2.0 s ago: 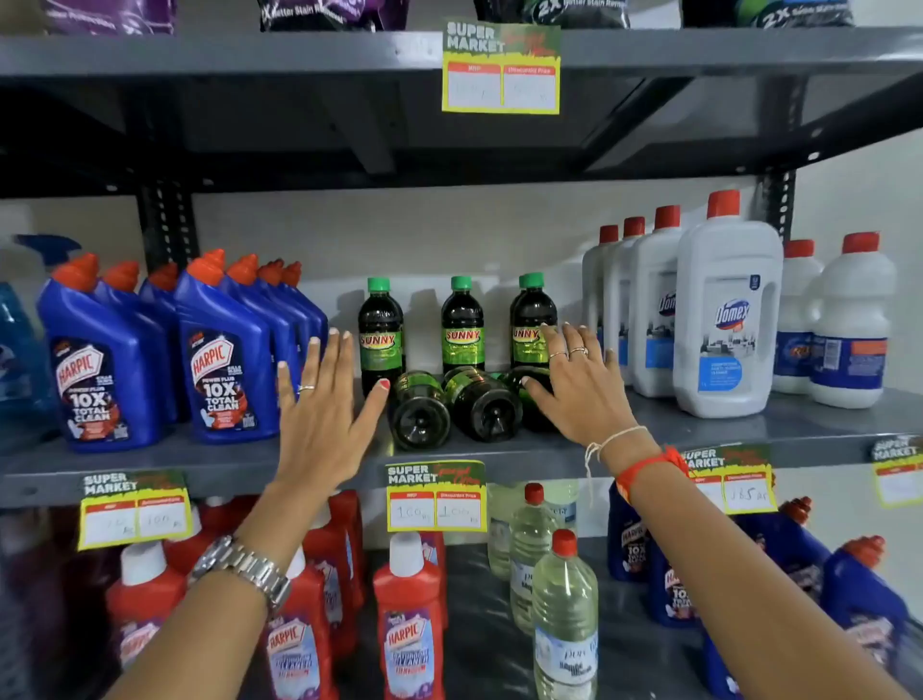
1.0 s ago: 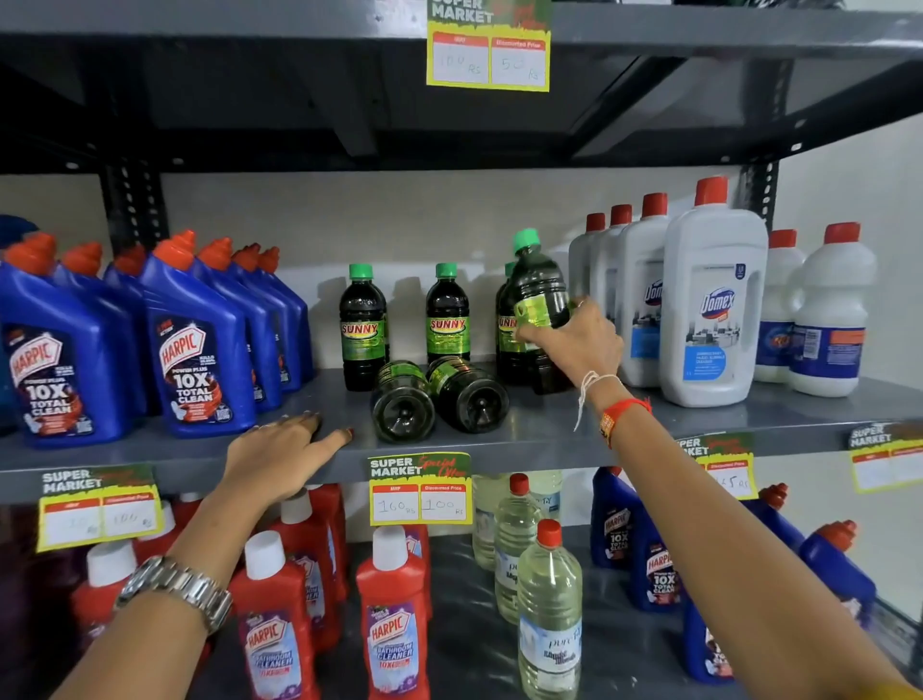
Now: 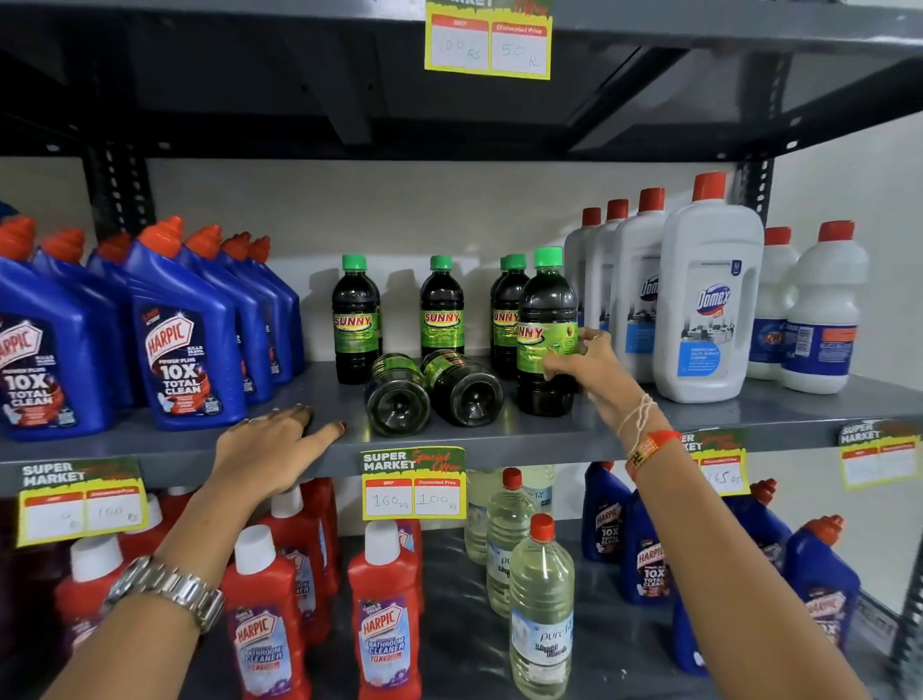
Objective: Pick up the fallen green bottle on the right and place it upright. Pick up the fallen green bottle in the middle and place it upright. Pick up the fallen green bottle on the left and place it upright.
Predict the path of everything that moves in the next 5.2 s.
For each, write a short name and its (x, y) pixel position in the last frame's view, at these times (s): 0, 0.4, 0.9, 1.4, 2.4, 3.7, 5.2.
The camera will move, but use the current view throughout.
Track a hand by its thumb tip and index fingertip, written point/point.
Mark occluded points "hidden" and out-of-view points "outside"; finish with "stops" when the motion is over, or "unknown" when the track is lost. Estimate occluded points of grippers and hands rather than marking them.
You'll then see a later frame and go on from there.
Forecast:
dark green Sunny bottle: (461, 387) (461, 387) (461, 387) (461, 387) (464, 295) (456, 336) (455, 336)
left hand: (339, 420)/(312, 403) (336, 423)/(317, 404) (335, 422)/(312, 402) (341, 418)/(314, 403) (342, 419)/(313, 405) (341, 419)/(312, 406) (314, 436)/(294, 433)
right hand: (537, 373)/(570, 337) (512, 377)/(578, 329) (517, 376)/(570, 336) (434, 354)/(462, 290) (434, 305)/(481, 273) (437, 362)/(477, 325) unknown

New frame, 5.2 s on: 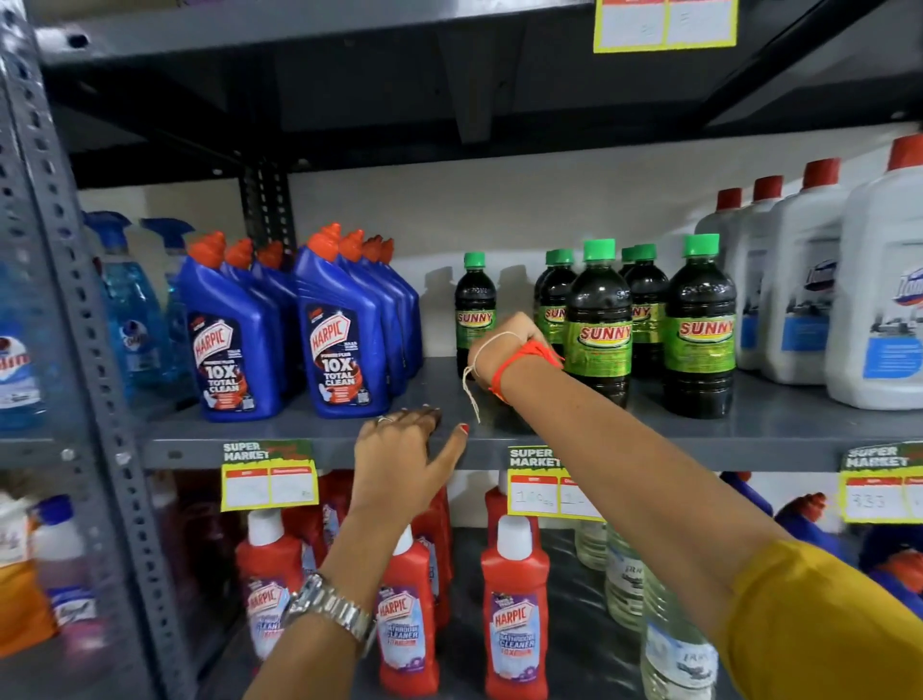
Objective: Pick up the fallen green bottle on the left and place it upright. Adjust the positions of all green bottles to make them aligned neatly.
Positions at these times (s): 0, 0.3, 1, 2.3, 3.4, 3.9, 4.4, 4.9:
dark green Sunny bottle: hidden (527, 398) (477, 333) (484, 334) stops
left hand: (461, 429)/(435, 425) (461, 429)/(437, 426) (462, 432)/(437, 437) (461, 427)/(440, 423) (504, 385)/(451, 340) (503, 406)/(474, 372) (505, 402)/(459, 361) (479, 422)/(433, 409)

